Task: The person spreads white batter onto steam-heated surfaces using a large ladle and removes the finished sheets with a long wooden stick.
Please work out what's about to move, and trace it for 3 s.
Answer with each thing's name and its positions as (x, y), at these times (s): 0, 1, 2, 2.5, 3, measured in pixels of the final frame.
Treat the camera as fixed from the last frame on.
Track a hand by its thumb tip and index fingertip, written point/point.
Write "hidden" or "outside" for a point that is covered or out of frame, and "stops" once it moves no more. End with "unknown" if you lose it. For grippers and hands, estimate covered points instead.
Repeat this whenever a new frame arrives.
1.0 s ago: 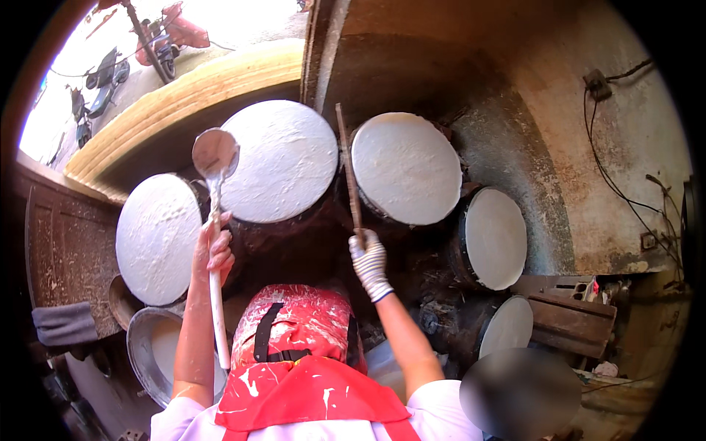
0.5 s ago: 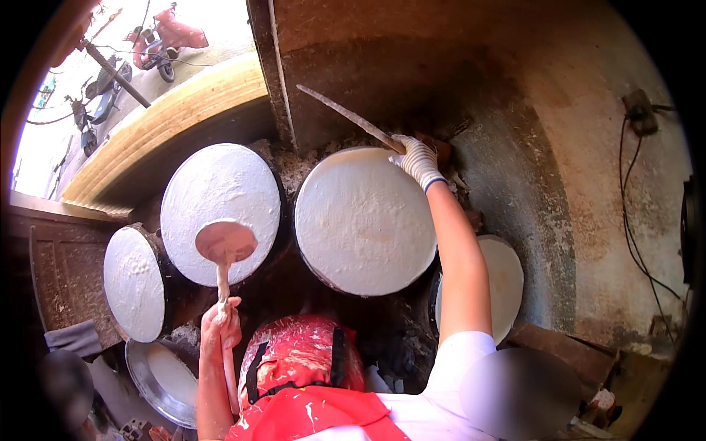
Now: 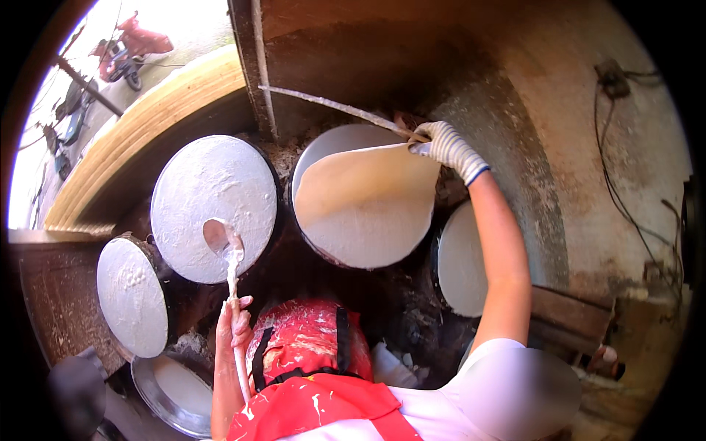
metal ladle with long white handle: (233, 289) (306, 326) (215, 335) (223, 341) (239, 335)
long wooden stick: (347, 109) (353, 396) (299, 293) (226, 321) (240, 324)
round cooked batter sheet: (366, 198) (390, 400) (357, 364) hidden hidden
left hand: (222, 302)/(246, 300) (302, 326)/(314, 327) (213, 336)/(226, 333) (216, 331)/(223, 332) (228, 324)/(235, 324)
right hand: (410, 152)/(410, 142) (357, 431)/(367, 423) (308, 315)/(294, 323) (248, 333)/(249, 323) (262, 332)/(259, 325)

